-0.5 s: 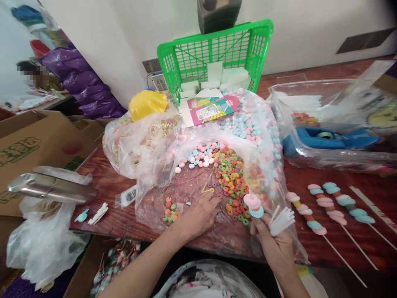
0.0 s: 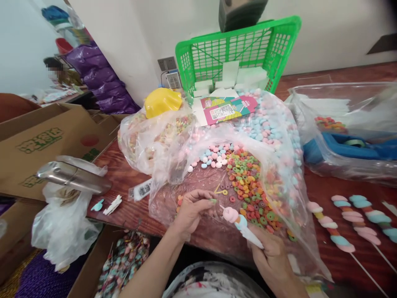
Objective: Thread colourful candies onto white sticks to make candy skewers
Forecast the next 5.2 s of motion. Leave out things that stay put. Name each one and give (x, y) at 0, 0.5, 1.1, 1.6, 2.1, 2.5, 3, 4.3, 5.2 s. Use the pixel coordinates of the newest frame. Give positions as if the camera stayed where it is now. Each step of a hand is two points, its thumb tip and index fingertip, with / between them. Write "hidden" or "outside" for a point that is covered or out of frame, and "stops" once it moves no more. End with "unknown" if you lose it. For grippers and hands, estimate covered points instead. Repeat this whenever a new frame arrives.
bundle of white sticks: (251, 237) (238, 228) (239, 233) (241, 225) (261, 220) (257, 227) (256, 233) (256, 234) (237, 231)
candy skewer with green rings: (236, 219) (222, 212) (218, 211) (222, 212) (237, 203) (235, 210) (236, 214) (237, 213) (220, 214)
green candy ring: (213, 201) (208, 198) hidden hidden (231, 193) (227, 200) (229, 203) (228, 202) (212, 203)
blue and white marshmallow: hidden hidden hidden hidden hidden hidden (204, 184) (214, 167) (202, 191)
left hand: (215, 203)/(211, 202) (211, 201)/(210, 195) (212, 194)/(219, 194) (216, 196)/(226, 204) (213, 163)/(211, 162) (210, 186)/(213, 187) (204, 184)/(204, 177) (215, 169)/(220, 166) (202, 192)/(204, 183)
right hand: (252, 235)/(237, 230) (241, 230)/(226, 227) (234, 230)/(225, 238) (227, 228)/(221, 226) (240, 220)/(243, 236) (243, 228)/(246, 241) (247, 232)/(247, 244) (247, 232)/(246, 241) (233, 230)/(231, 244)

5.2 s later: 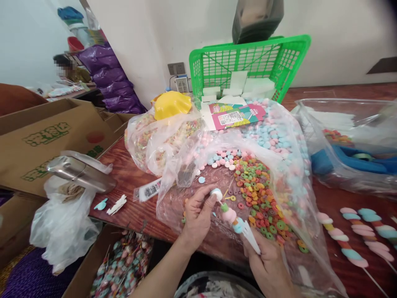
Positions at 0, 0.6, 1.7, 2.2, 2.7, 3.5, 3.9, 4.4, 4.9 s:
bundle of white sticks: (251, 238) (246, 237) (230, 237) (278, 243) (349, 252) (269, 230) (267, 232) (264, 231) (258, 232)
candy skewer with green rings: (233, 219) (230, 218) (227, 218) hidden hidden outside stops
candy skewer with yellow and red rings: hidden hidden hidden hidden hidden (246, 211) (243, 211) (242, 210) (238, 209)
green candy ring: (224, 208) (222, 206) (216, 210) hidden hidden hidden hidden hidden hidden
blue and white marshmallow: (216, 195) (218, 199) (207, 204) hidden hidden (392, 210) stops
blue and pink marshmallow: hidden hidden hidden hidden hidden (215, 189) (213, 183) (212, 184) (223, 188)
left hand: (216, 195)/(216, 187) (212, 202)/(222, 193) (215, 187)/(221, 196) (260, 211)/(261, 199) (202, 180)/(204, 182) (212, 192)/(215, 197) (215, 190)/(217, 191) (211, 191)/(215, 190) (226, 190)/(226, 185)
right hand: (247, 237)/(245, 251) (242, 238)/(237, 248) (244, 250)/(227, 241) unknown

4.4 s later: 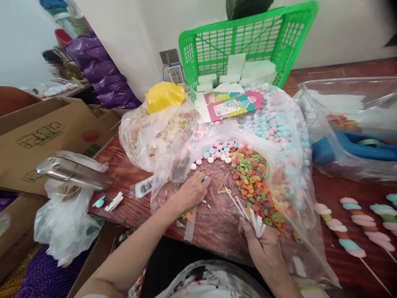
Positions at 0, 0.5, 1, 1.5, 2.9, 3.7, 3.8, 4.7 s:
bundle of white sticks: (257, 225) (252, 226) (246, 233) (243, 234) (252, 235) (284, 237) (284, 235) (280, 239)
candy skewer with yellow and red rings: (236, 204) (232, 204) (227, 208) (225, 212) (229, 216) (256, 215) stops
blue and pink marshmallow: (207, 178) (215, 183) (213, 191) (208, 191) (218, 200) (257, 217) stops
left hand: (205, 186)/(210, 184) (217, 186)/(218, 180) (216, 196)/(217, 187) (212, 193)/(210, 182) (223, 210)/(222, 203) (231, 186)/(235, 188) (231, 185)/(231, 189) (231, 190)/(237, 196)
right hand: (244, 223)/(242, 234) (244, 225)/(240, 239) (247, 234)/(232, 221) (240, 233)/(229, 231) (235, 232)/(227, 232) (256, 228)/(251, 238) (256, 228)/(251, 236) (254, 229)/(254, 244)

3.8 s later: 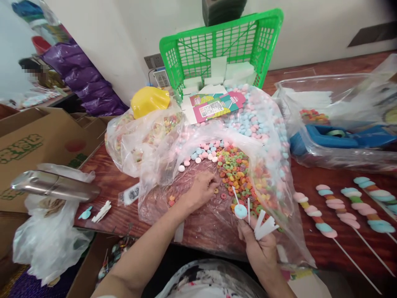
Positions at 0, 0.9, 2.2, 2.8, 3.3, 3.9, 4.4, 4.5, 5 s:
bundle of white sticks: (265, 227) (262, 230) (222, 234) (244, 223) (236, 230) (232, 232) (235, 231) (233, 233) (227, 235)
candy skewer with yellow and red rings: (240, 210) (239, 211) (216, 217) (229, 211) (225, 213) (222, 213) (224, 213) (222, 215) (219, 218)
blue and pink marshmallow: (241, 212) (239, 214) (218, 220) (231, 212) (227, 216) (225, 215) (226, 216) (225, 218) (223, 221)
pink and white marshmallow: hidden hidden hidden hidden hidden (190, 165) (199, 186) (200, 192) (195, 200)
left hand: (217, 184)/(218, 188) (217, 189)/(223, 194) (194, 205)/(195, 195) (190, 171)/(192, 168) (184, 164)/(191, 163) (190, 167)/(194, 164) (202, 187)/(203, 182) (201, 193)/(202, 186) (199, 207)/(197, 196)
right hand: (240, 223)/(237, 231) (238, 224)/(239, 239) (229, 234)/(214, 220) (233, 224)/(229, 231) (233, 229)/(222, 217) (235, 228)/(222, 213) (237, 228)/(223, 220) (237, 230)/(222, 220) (234, 235)/(219, 222)

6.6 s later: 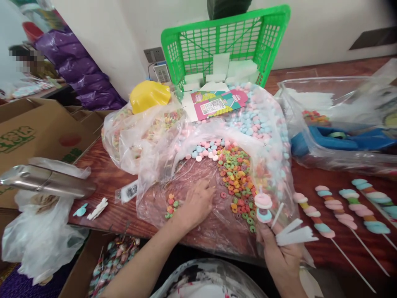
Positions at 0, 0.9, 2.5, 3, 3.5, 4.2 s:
bundle of white sticks: (294, 235) (270, 242) (238, 244) (248, 240) (277, 232) (265, 234)
candy skewer with yellow and red rings: (264, 208) (248, 214) (226, 221) (230, 216) (249, 208) (241, 209)
blue and pink marshmallow: (264, 216) (251, 220) (229, 227) (234, 222) (249, 216) (243, 217)
pink and white marshmallow: (263, 201) (245, 208) (226, 218) (229, 213) (249, 204) (241, 206)
left hand: (211, 194)/(217, 194) (227, 202)/(228, 200) (224, 216)/(222, 195) (188, 160)/(194, 159) (212, 206)/(217, 208) (217, 203)/(224, 206)
right hand: (260, 223)/(254, 221) (255, 234)/(246, 226) (233, 239)/(225, 231) (235, 227)/(228, 217) (245, 224)/(242, 235) (241, 225)/(244, 243)

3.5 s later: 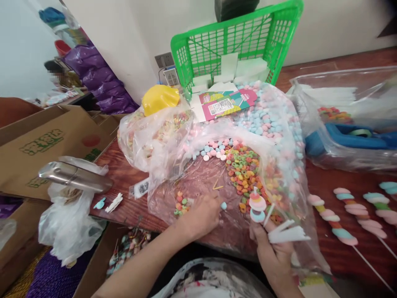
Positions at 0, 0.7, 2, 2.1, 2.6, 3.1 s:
bundle of white sticks: (287, 233) (274, 234) (239, 242) (236, 240) stops
candy skewer with yellow and red rings: (257, 207) (249, 208) (224, 215) (222, 214) (219, 213) (219, 211)
blue and pink marshmallow: (257, 215) (251, 216) (232, 223) stops
pink and white marshmallow: (257, 203) (248, 204) (223, 213) (221, 212) stops
blue and pink marshmallow: (223, 206) hidden (203, 194) (203, 194) (202, 195) (208, 197)
left hand: (219, 204)/(224, 206) (225, 201)/(232, 204) (206, 199)/(205, 189) (206, 199)/(204, 188) (203, 199)/(201, 185) (203, 203)/(213, 195)
right hand: (254, 223)/(250, 235) (249, 223)/(252, 242) (243, 235)/(230, 229) (243, 236)/(227, 228) (242, 238)/(227, 227) (236, 235)/(225, 234)

